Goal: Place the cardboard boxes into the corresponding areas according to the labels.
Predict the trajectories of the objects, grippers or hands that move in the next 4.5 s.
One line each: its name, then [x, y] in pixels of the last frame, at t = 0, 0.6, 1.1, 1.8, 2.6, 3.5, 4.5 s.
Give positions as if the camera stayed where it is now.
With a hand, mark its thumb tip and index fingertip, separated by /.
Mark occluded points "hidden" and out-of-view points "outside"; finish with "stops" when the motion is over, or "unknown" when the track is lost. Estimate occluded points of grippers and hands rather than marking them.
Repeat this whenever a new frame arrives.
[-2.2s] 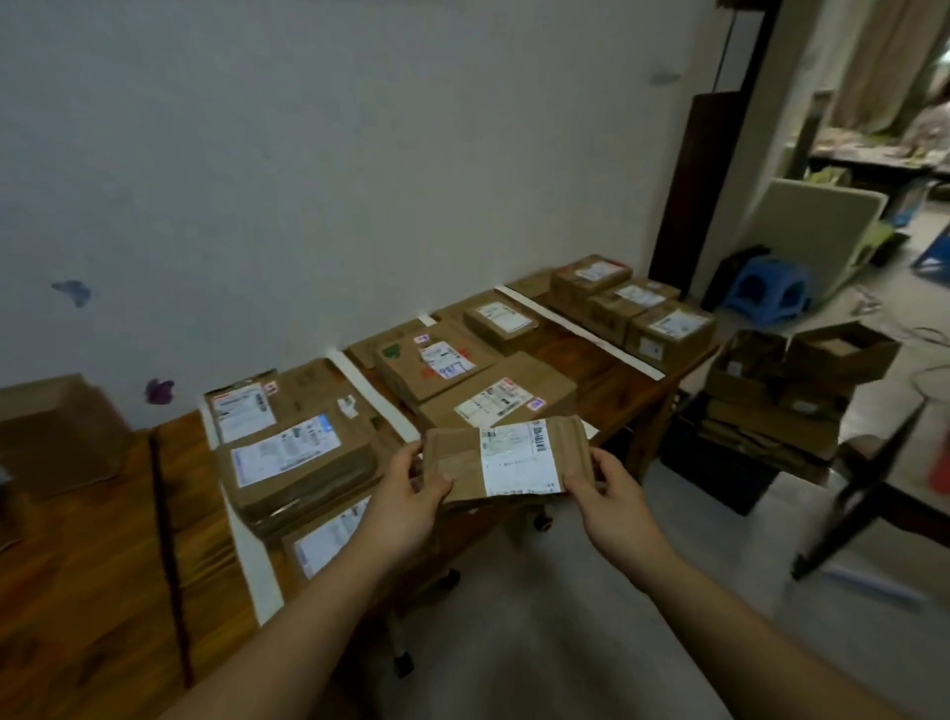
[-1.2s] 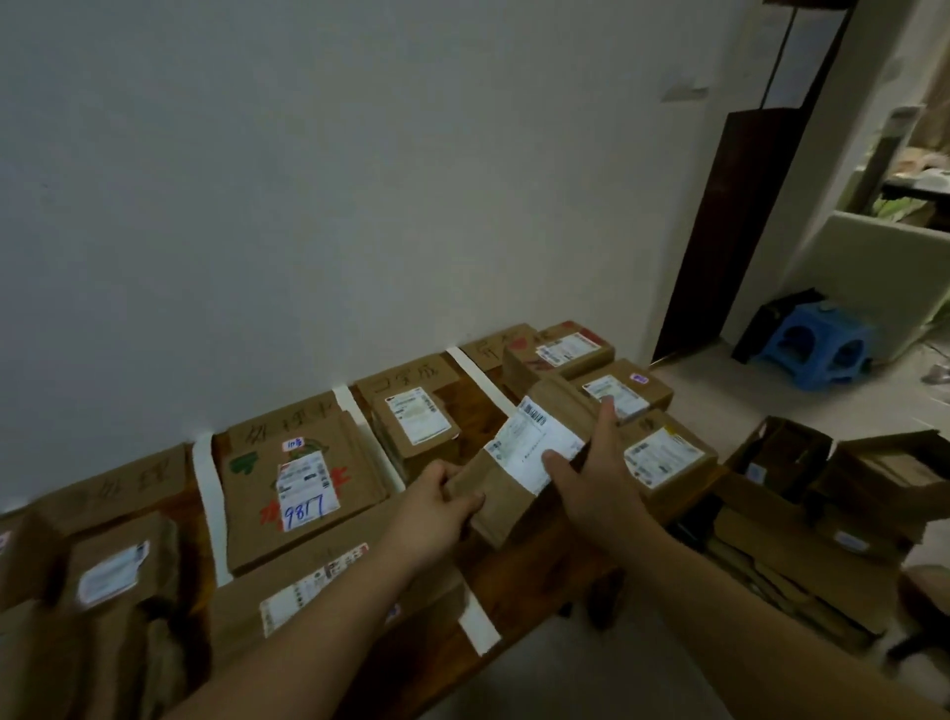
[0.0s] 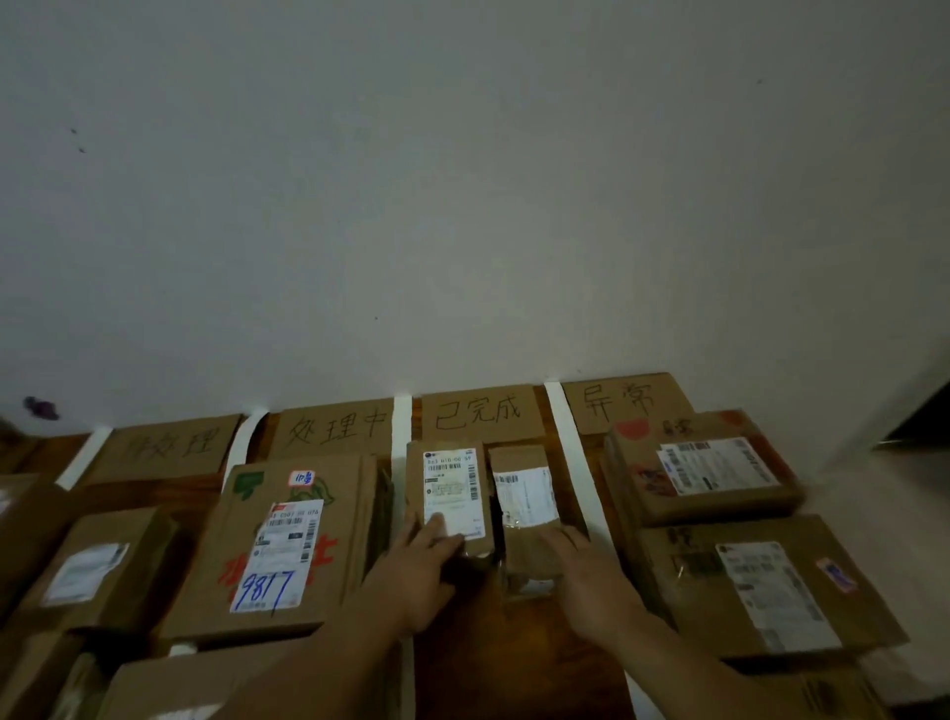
left hand: [451, 581]/[462, 521] [356, 541]/[338, 472] outside outside outside outside outside
right hand: [555, 579]/[531, 520] [447, 536]/[452, 463] outside outside outside outside outside

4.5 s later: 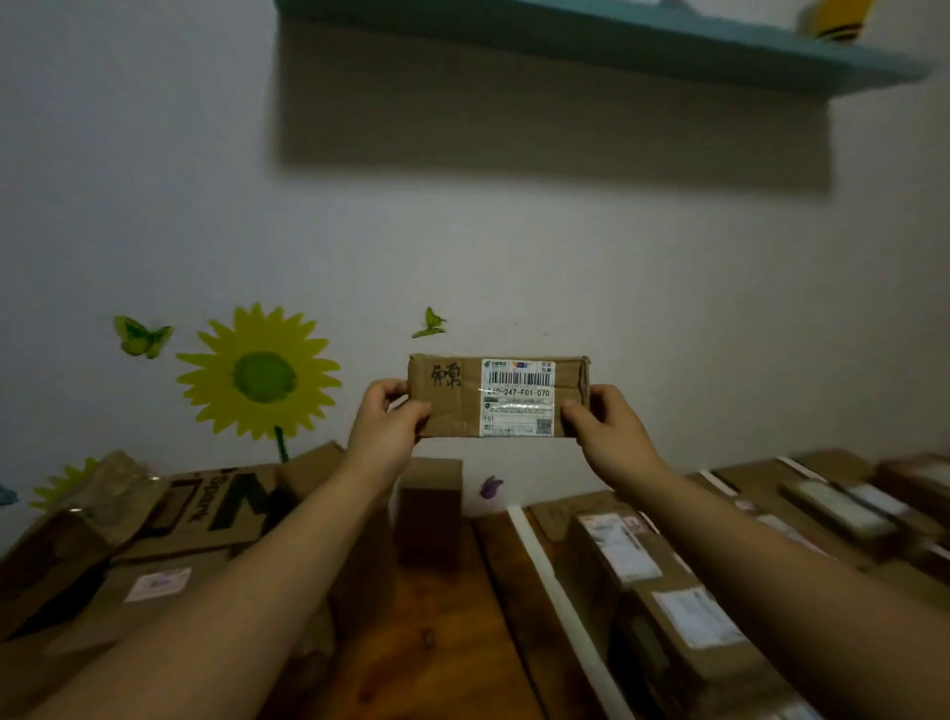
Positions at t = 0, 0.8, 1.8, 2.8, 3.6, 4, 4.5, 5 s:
cardboard box with barcode label and black handwriting: [499, 396] outside outside outside outside hidden hidden hidden
left hand: [420, 405]/[414, 387] outside outside outside outside outside/[926, 505] [856, 695]/[764, 665] outside
right hand: [565, 395]/[571, 393] outside outside outside outside outside/[943, 469] [818, 549]/[754, 523] [499, 620]/[449, 574]

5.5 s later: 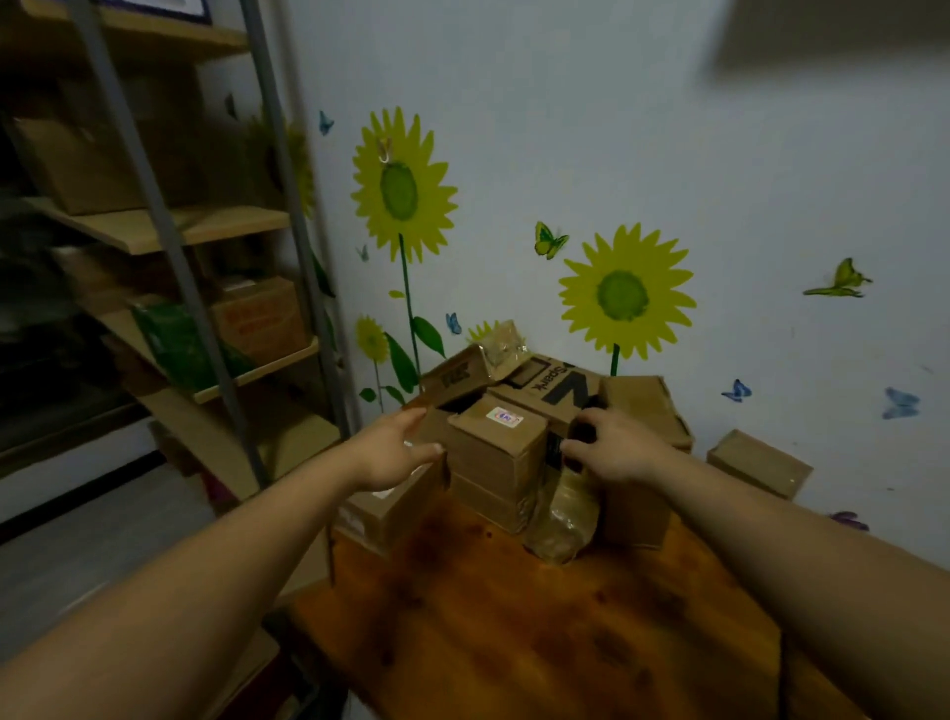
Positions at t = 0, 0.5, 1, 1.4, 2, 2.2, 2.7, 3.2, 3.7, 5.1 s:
long taped cardboard box with black characters: [472, 367] [466, 363] [486, 376] [488, 378] [528, 344] [552, 348] [614, 344] [777, 475] hidden hidden
left hand: [445, 443]/[425, 405] [423, 368]/[416, 351] [434, 380]/[438, 354] [436, 379]/[431, 377] [456, 335]/[460, 327] [468, 331]/[453, 309] [498, 363]/[477, 316] [562, 454]/[563, 375] unknown
right hand: [556, 439]/[576, 409] [485, 358]/[506, 340] [468, 358]/[484, 332] [485, 343]/[489, 340] [548, 316]/[550, 321] [591, 349]/[615, 324] [713, 402]/[747, 334] outside unknown

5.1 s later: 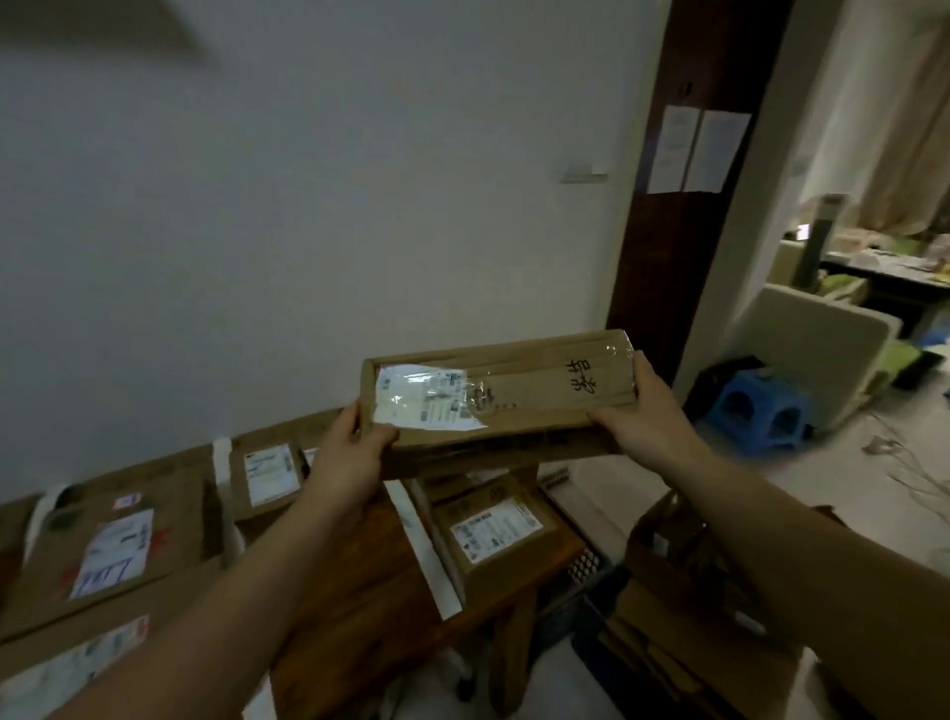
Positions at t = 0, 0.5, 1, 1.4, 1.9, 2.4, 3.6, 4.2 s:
long taped cardboard box with black characters: [500, 401] [498, 466] [507, 463] stops
left hand: [389, 418]/[378, 391] [430, 492]/[409, 480] [461, 482]/[438, 476] [454, 474]/[418, 455] [428, 464]/[396, 446] outside unknown
right hand: [581, 403]/[591, 367] [556, 447]/[554, 419] [558, 440]/[552, 417] [552, 439]/[554, 413] [519, 412]/[520, 383] [180, 521]/[197, 473] unknown

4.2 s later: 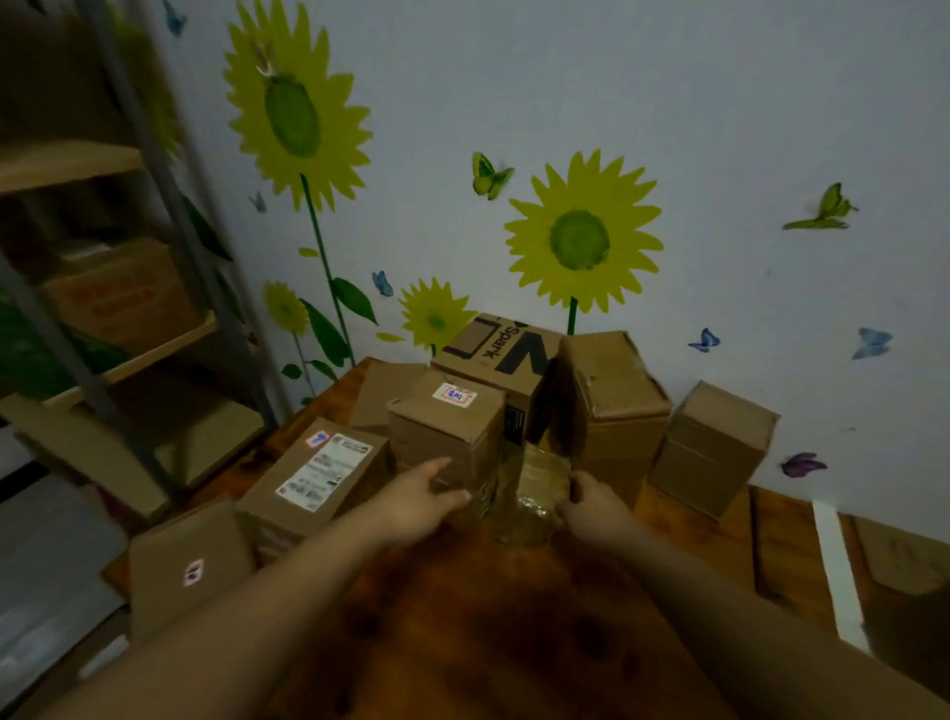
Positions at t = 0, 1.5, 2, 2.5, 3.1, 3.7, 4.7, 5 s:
small tape-wrapped cardboard parcel: [531, 494] [540, 470] [740, 474] outside hidden hidden hidden hidden
left hand: [465, 491]/[449, 455] [492, 442]/[508, 449] [701, 485]/[640, 408] outside/[900, 426] unknown
right hand: [553, 495]/[563, 475] [542, 538]/[572, 513] [786, 565]/[903, 475] outside unknown

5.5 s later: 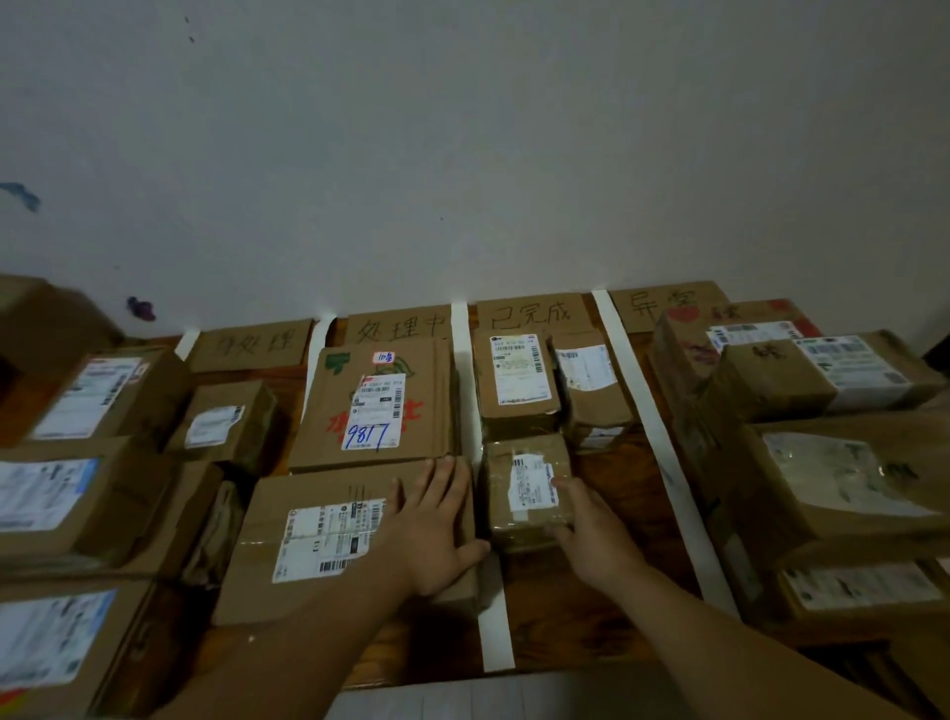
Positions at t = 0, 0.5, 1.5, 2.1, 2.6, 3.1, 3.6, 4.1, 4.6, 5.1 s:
small tape-wrapped cardboard parcel: [527, 488] [502, 494] stops
cardboard box with white label and blue scribble: [21, 322] [21, 322] [21, 322] [21, 319] [47, 347] outside outside outside outside [561, 588]
left hand: [489, 537]/[464, 454] [351, 483]/[328, 412] outside outside outside outside outside outside outside outside/[455, 612]
right hand: [551, 525]/[546, 477] [415, 468]/[424, 408] outside outside outside/[6, 318] outside outside outside outside outside/[561, 651]

